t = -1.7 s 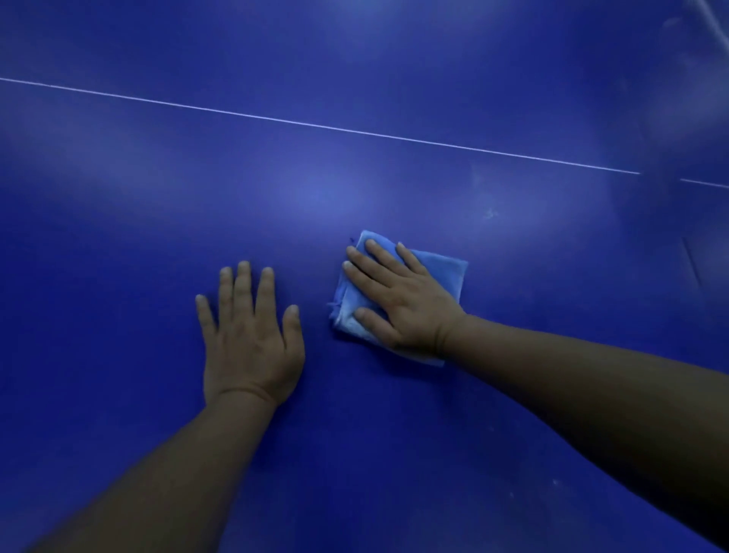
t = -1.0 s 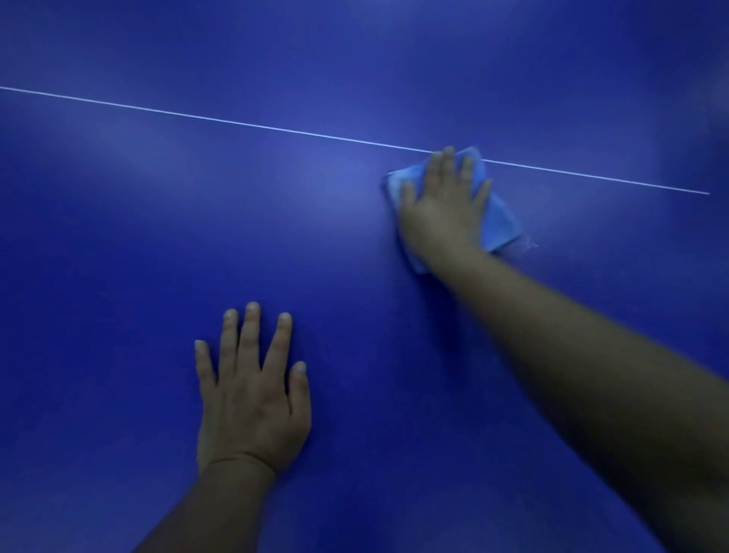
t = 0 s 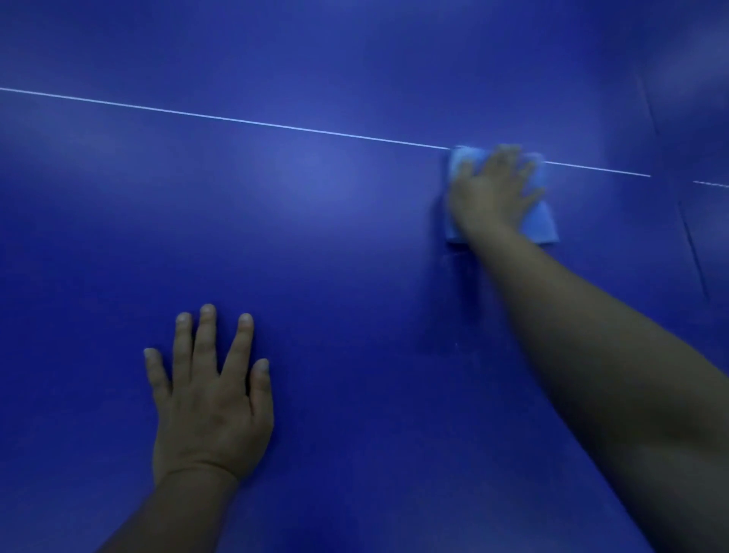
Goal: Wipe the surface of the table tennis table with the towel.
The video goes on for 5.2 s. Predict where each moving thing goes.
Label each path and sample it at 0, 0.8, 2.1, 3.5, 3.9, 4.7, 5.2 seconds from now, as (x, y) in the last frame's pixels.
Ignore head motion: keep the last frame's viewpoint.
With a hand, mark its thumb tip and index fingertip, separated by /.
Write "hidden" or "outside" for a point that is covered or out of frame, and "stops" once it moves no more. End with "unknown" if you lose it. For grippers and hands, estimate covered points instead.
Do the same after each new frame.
light blue towel: (499, 196) (419, 377) (463, 245) (506, 472) (526, 391) outside outside
left hand: (258, 362)/(237, 318) (256, 362)/(236, 316) (260, 363)/(242, 316) outside outside outside outside
right hand: (473, 163)/(510, 153) (381, 409)/(357, 354) (418, 238)/(426, 196) (448, 472)/(458, 407) (475, 381)/(485, 328) outside outside

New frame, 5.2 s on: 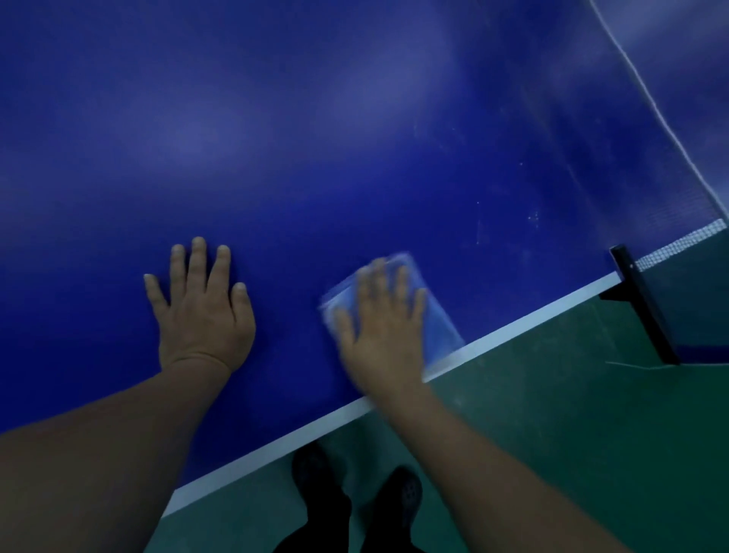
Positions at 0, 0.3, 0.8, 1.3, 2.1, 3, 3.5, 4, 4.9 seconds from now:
light blue towel: (391, 325) (523, 298) (476, 298) (451, 214) (378, 25) outside outside (428, 25) (457, 97)
left hand: (237, 284)/(215, 248) (239, 284)/(217, 247) (241, 283)/(218, 248) (242, 282)/(219, 252) (321, 79)/(292, 65) (322, 95)/(299, 80) (322, 93)/(298, 82) (322, 87)/(298, 80) (318, 90)/(290, 75)
right hand: (347, 306)/(373, 269) (493, 267)/(522, 247) (432, 298)/(438, 257) (418, 235)/(404, 198) (345, 30)/(333, 8) outside outside (391, 6)/outside (425, 110)/(418, 80)

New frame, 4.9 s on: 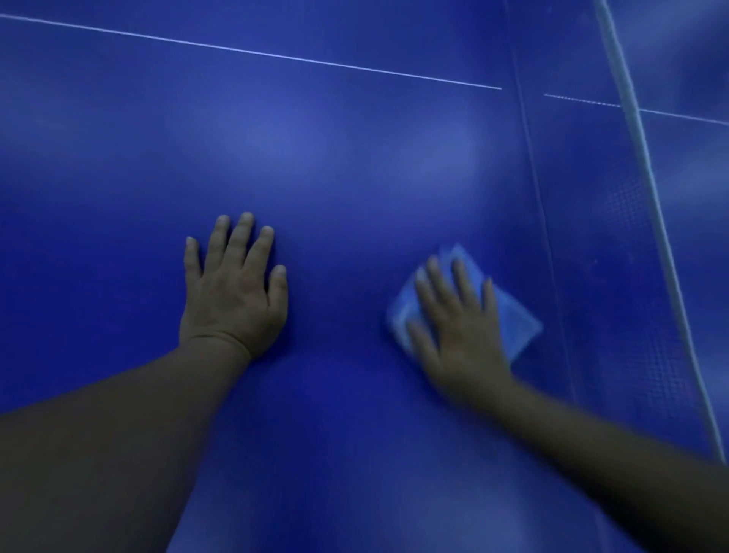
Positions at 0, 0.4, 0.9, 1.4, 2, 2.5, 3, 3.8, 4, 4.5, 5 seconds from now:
light blue towel: (461, 322) (474, 308) outside outside outside (446, 290) outside (543, 540) outside outside outside
left hand: (277, 267)/(260, 227) (277, 267)/(261, 224) (290, 432)/(292, 359) (297, 435)/(302, 367) (295, 434)/(303, 370) (296, 426)/(304, 367) stops
right hand: (414, 322)/(423, 275) (427, 282)/(452, 244) (452, 531)/(488, 479) outside outside (424, 257)/(453, 238) (513, 506)/(553, 498) (518, 482)/(569, 483) outside outside outside

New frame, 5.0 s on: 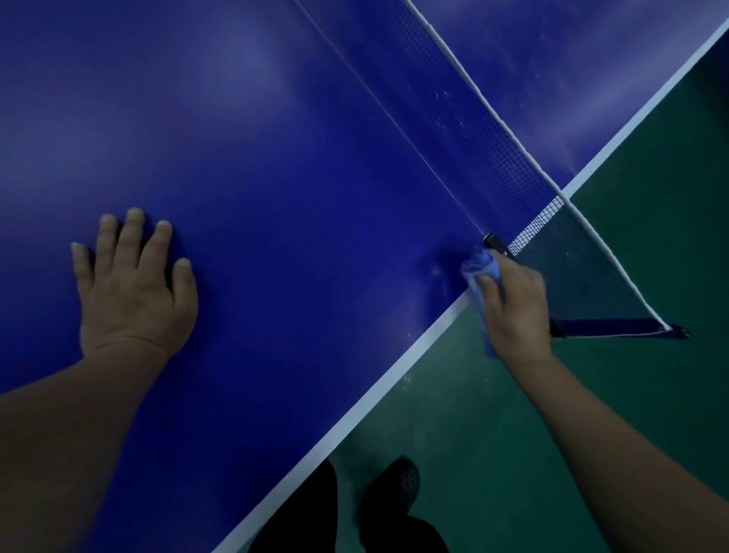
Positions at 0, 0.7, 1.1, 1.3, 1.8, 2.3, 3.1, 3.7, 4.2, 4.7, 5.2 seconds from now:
light blue towel: (492, 296) (409, 269) (404, 254) (306, 345) (369, 255) (285, 100) outside (283, 29) (391, 168) (464, 260) (484, 291)
left hand: (181, 257)/(155, 222) (182, 258)/(153, 221) (179, 259)/(154, 221) (170, 259)/(151, 222) (174, 265)/(151, 227) (184, 136)/(142, 98) (191, 140)/(158, 110) (194, 126)/(149, 94) (273, 188)/(259, 156) (385, 277)/(379, 247) (391, 278)/(383, 250)
right hand: (483, 273)/(478, 262) (374, 261)/(377, 235) (368, 248)/(374, 217) (277, 361)/(263, 323) (336, 267)/(333, 234) (248, 104)/(241, 69) outside outside (363, 142)/(381, 123) (443, 237)/(458, 223) (461, 273)/(470, 249)

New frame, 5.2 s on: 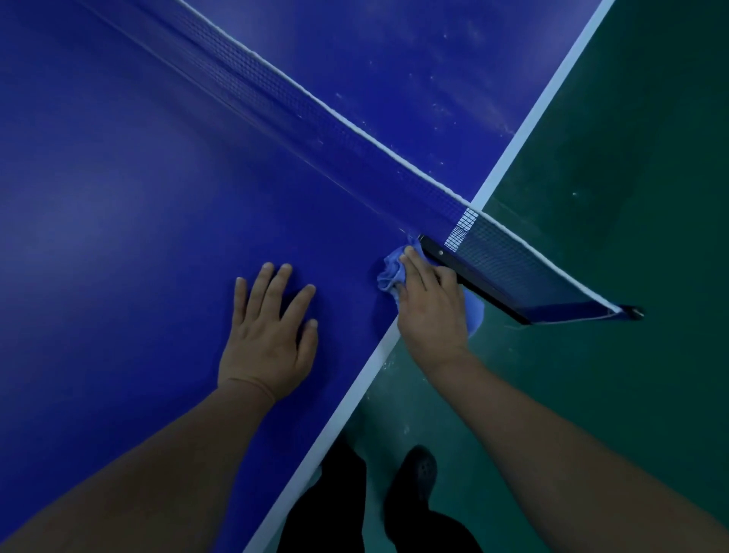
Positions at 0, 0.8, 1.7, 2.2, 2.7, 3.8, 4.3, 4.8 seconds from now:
light blue towel: (428, 296) (450, 314) outside (628, 76) (337, 33) (347, 131) (422, 180) (406, 173)
left hand: (310, 319)/(304, 287) (312, 318)/(301, 287) outside/(709, 208) (648, 118)/(594, 110) (482, 167)/(448, 186) (504, 234)/(478, 259) (505, 239)/(479, 267) (511, 232)/(481, 266)
right hand: (398, 284)/(406, 254) (429, 303)/(429, 284) outside/(716, 194) (624, 53)/(580, 44) (314, 36)/(307, 35) (342, 164)/(305, 161) (453, 202)/(425, 223) (428, 206)/(395, 218)

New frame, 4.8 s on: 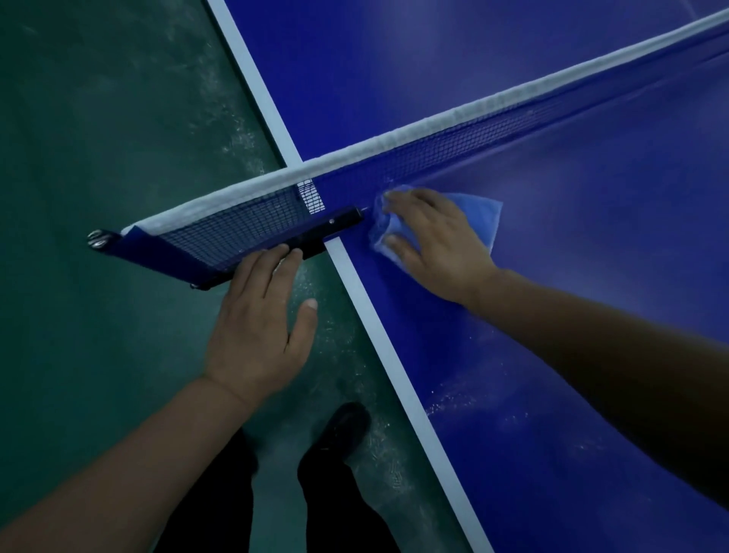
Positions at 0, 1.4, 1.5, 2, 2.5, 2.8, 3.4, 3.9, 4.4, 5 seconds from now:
light blue towel: (434, 234) (395, 290) (499, 264) (455, 314) (521, 328) (659, 323) (490, 383) (495, 406) (511, 493) (515, 454)
left hand: (308, 298)/(292, 257) (303, 287)/(286, 254) (306, 290)/(286, 257) (347, 272)/(344, 229) (435, 266)/(444, 231) (439, 277)/(453, 250) (439, 274)/(461, 244) (439, 281)/(458, 249) stops
right hand: (387, 237)/(391, 204) (354, 295)/(345, 266) (458, 245)/(462, 218) (413, 312)/(413, 272) (476, 322)/(478, 284) (633, 281)/(655, 264) (447, 353)/(473, 321) (485, 356)/(522, 346) (513, 440)/(554, 440) (483, 412)/(515, 387)

